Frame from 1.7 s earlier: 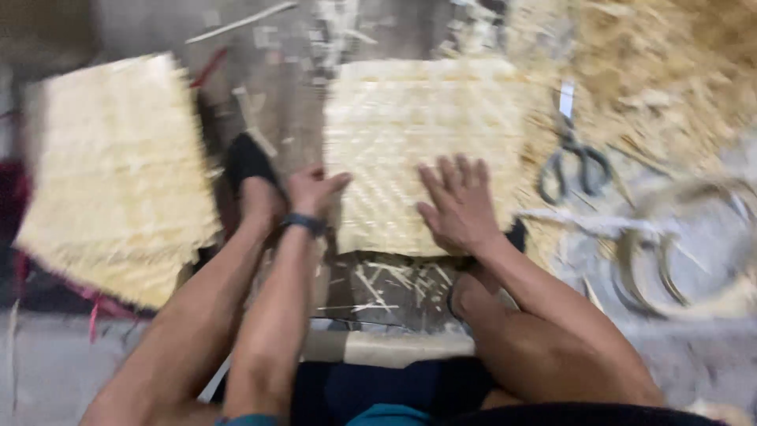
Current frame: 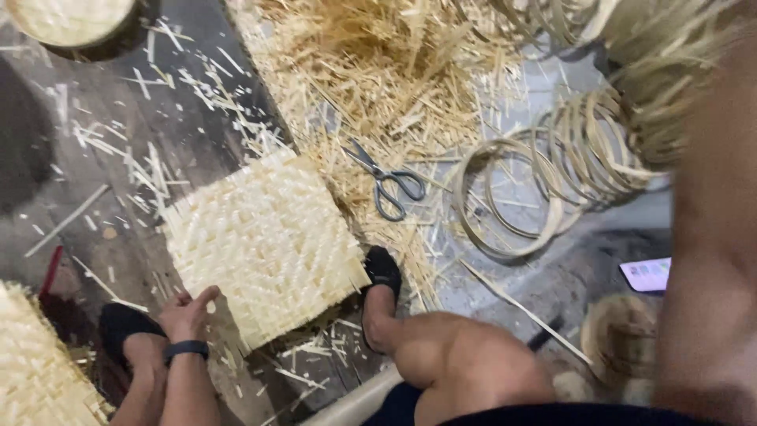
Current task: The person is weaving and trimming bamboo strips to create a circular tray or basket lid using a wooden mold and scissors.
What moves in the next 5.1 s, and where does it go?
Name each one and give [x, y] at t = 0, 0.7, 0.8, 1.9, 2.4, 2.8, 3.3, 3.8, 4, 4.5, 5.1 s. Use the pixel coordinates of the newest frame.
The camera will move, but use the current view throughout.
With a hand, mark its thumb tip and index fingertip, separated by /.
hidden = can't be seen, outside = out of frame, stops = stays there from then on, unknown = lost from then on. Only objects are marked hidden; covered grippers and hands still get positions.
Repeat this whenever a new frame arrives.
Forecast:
woven bamboo mat: [265, 246] [260, 235] [259, 237] outside stops
bamboo hoop: [509, 199] [502, 178] [502, 181] [292, 263] [240, 236] outside [311, 404] [248, 276] [231, 285] [237, 299] [240, 260]
left hand: [214, 286]/[199, 294] [210, 283]/[184, 288] [210, 283]/[175, 286] [141, 283]/[159, 308] [148, 351]/[177, 317] [182, 365]/[233, 420] [164, 358]/[234, 376] [109, 331]/[140, 328] [97, 322]/[121, 341] [108, 331]/[127, 345] [129, 302]/[150, 299]

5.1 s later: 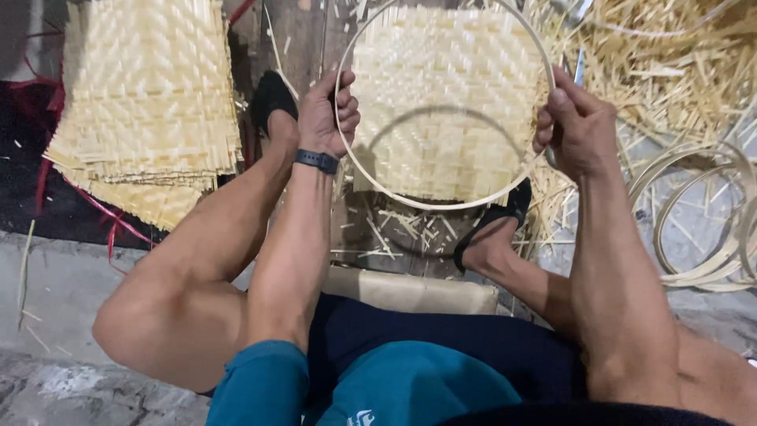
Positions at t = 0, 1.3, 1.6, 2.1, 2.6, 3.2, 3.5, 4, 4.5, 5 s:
woven bamboo mat: [447, 104] [447, 104] [447, 104] [457, 102] [446, 91] [442, 133] [437, 132] [437, 132] [471, 106] [455, 140]
bamboo hoop: [445, 97] [438, 113] [436, 119] [451, 120] [443, 103] [441, 140] [436, 133] [436, 133] [468, 112] [455, 141]
metal scissors: [576, 71] [576, 71] [576, 71] [576, 71] [576, 71] [576, 71] [576, 71] [576, 71] [576, 71] [594, 117]
left hand: [335, 70]/[349, 79] [359, 118]/[355, 109] [361, 120]/[355, 111] [408, 55]/[398, 36] [440, 29]/[447, 28] [432, 53]/[422, 65] [350, 63]/[346, 68] [337, 104]/[336, 114] [344, 83]/[369, 78] [416, 96]/[380, 89]
right hand: [554, 90]/[552, 67] [511, 112]/[516, 111] [512, 118]/[513, 118] [425, 176]/[444, 129] [454, 67]/[459, 42] [502, 64]/[495, 92] [532, 78]/[521, 83] [583, 160]/[591, 158] [599, 109]/[564, 108] [560, 145]/[574, 140]

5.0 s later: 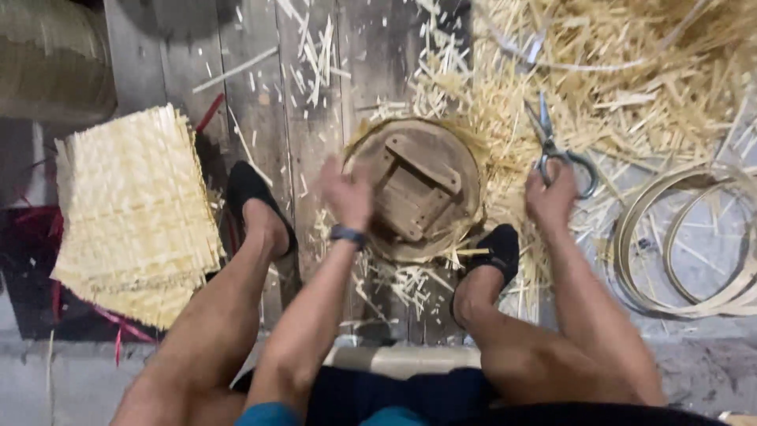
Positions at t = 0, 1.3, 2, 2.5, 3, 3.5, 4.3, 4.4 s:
woven bamboo mat: [414, 189] [398, 195] [404, 199] [400, 200] [401, 200] [398, 195] [404, 203] [405, 202]
bamboo hoop: [414, 191] [398, 194] [404, 200] [401, 201] [404, 200] [400, 195] [406, 205] [406, 205]
round wooden mold: [415, 188] [398, 189] [404, 196] [401, 200] [404, 199] [400, 196] [404, 206] [405, 205]
metal scissors: [550, 148] [491, 173] [484, 163] [470, 161] [477, 164] [490, 164] [485, 174] [476, 172]
left hand: [363, 157]/[333, 153] [437, 218]/[434, 162] [404, 241]/[446, 221] [415, 159]/[379, 184] [442, 187]/[404, 177] [443, 212]/[407, 177] [420, 252]/[421, 208] [414, 253]/[422, 209]
right hand: [532, 174]/[547, 165] [487, 185]/[513, 181] [492, 182]/[520, 171] [476, 179]/[507, 170] [485, 181]/[516, 171] [483, 187]/[515, 177] [490, 181]/[515, 165] [494, 175]/[508, 157]

